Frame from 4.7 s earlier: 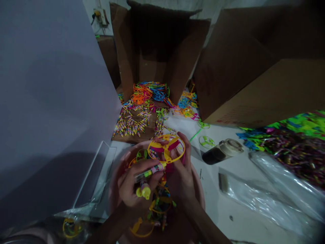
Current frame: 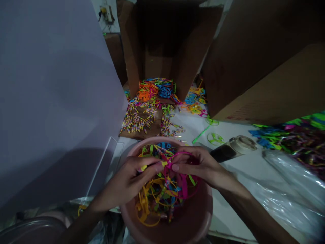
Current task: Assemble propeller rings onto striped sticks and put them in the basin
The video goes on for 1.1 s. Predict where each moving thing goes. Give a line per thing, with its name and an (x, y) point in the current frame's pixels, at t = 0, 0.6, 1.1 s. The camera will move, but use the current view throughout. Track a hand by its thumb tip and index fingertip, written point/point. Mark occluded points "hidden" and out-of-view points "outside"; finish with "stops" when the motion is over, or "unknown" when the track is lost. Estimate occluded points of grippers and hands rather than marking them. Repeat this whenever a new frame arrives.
pink propeller ring: (184, 175) (178, 177) (178, 177)
bunch of striped sticks: (153, 166) (150, 171) (150, 173)
left hand: (161, 167)/(171, 166) (161, 176)/(150, 189) (159, 176)/(154, 187)
right hand: (172, 166)/(172, 167) (168, 175)/(166, 179) (167, 179)/(166, 178)

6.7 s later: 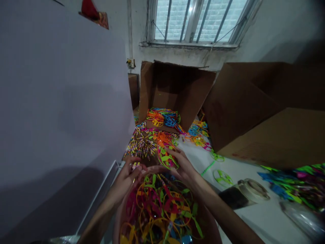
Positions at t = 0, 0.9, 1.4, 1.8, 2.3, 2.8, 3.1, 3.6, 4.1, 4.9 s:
orange propeller ring: (167, 156) (170, 193) (170, 196) (173, 196) (176, 195) (175, 196) (175, 197) (175, 202) (167, 189) (162, 171)
pink propeller ring: hidden (176, 199) (176, 201) (179, 202) (183, 201) (183, 203) (183, 205) (182, 209) (179, 199) (176, 194)
green propeller ring: (167, 158) (176, 202) (173, 204) (178, 205) (181, 205) (181, 207) (180, 209) (179, 213) (179, 206) (179, 190)
green propeller ring: hidden (178, 208) (177, 211) (182, 213) (185, 214) (184, 215) (183, 217) (182, 221) (183, 214) (183, 205)
bunch of striped sticks: (135, 168) (144, 178) (147, 179) (147, 181) (148, 183) (147, 183) (147, 185) (147, 187) (142, 173) (139, 172)
left hand: (145, 165)/(141, 162) (157, 176)/(154, 181) (159, 182)/(152, 183) (155, 180)/(150, 190) (158, 184)/(156, 188) (156, 185)/(152, 189) (155, 187)/(152, 191) (158, 190)/(156, 192) (152, 174)/(149, 177) (141, 171)/(139, 170)
right hand: (165, 149)/(165, 149) (167, 184)/(160, 171) (164, 187)/(159, 174) (168, 189)/(164, 179) (172, 190)/(166, 180) (173, 194)/(168, 183) (173, 194)/(168, 184) (168, 195)/(166, 190) (171, 189)/(169, 176) (179, 177)/(174, 170)

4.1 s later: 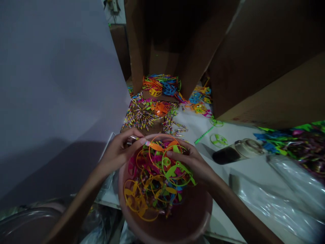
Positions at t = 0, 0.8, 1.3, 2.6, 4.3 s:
orange propeller ring: (164, 152) (159, 137) (164, 133) (163, 161) (153, 178)
pink propeller ring: (176, 160) (174, 157) (163, 147) (179, 145) (178, 154)
green propeller ring: (176, 166) (177, 153) (173, 151) (186, 156) (180, 164)
green propeller ring: (180, 171) (180, 165) (167, 160) (188, 168) (179, 175)
bunch of striped sticks: (137, 140) (134, 140) (137, 140) hidden (149, 153)
left hand: (147, 140)/(145, 144) (137, 139)/(134, 139) (141, 136)/(138, 139) (166, 153)/(165, 144) (159, 150)/(158, 149)
right hand: (168, 153)/(166, 141) (177, 142)/(172, 136) (178, 138)/(165, 143) (184, 145)/(183, 138) (175, 154)/(172, 148)

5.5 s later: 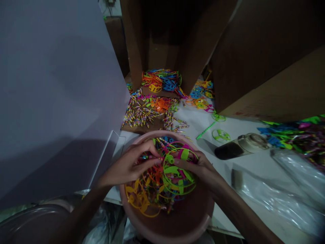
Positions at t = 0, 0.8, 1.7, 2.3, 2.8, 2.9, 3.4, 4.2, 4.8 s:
pink propeller ring: (179, 160) (179, 160) (177, 163) (176, 163) (169, 153) (161, 148) hidden hidden hidden
green propeller ring: (179, 169) (179, 169) (178, 172) (176, 172) (175, 165) (179, 163) (196, 149) (190, 135) (183, 143)
green propeller ring: (180, 180) (180, 181) (177, 183) (174, 183) (172, 177) (176, 174) (191, 161) (182, 156) (181, 159)
bunch of striped sticks: (149, 157) (147, 156) (145, 160) (146, 159) (142, 151) (135, 145) hidden hidden hidden
striped stick: hidden hidden hidden hidden hidden hidden hidden (163, 151) (162, 161)
left hand: (160, 160)/(158, 161) (157, 154)/(149, 157) (158, 160)/(149, 162) (158, 157)/(150, 161) (152, 149)/(146, 153) (146, 141)/(140, 147) (147, 121)/(146, 126) (165, 150)/(168, 145) (166, 161)/(168, 155)
right hand: (173, 161)/(168, 153) (175, 160)/(171, 155) (171, 166)/(167, 155) (169, 162)/(166, 154) (170, 157)/(164, 151) (173, 154)/(169, 147) (204, 135)/(188, 141) (195, 129)/(175, 130) (186, 140)/(173, 140)

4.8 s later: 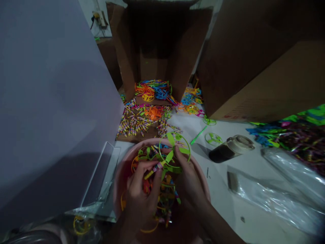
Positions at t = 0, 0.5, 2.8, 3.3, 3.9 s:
green propeller ring: (174, 150) (174, 151) (134, 167) (134, 167) hidden
green propeller ring: (172, 167) (171, 169) (178, 157) (172, 146) (158, 166)
striped stick: hidden hidden hidden (135, 139) (141, 150)
left hand: (158, 169)/(159, 163) (157, 172)/(159, 172) (139, 133)/(136, 130) (142, 134)/(141, 134) (147, 152)/(148, 150)
right hand: (175, 147)/(164, 148) (171, 151)/(161, 151) (178, 147)/(175, 142) (175, 145)/(170, 143) (160, 160)/(162, 160)

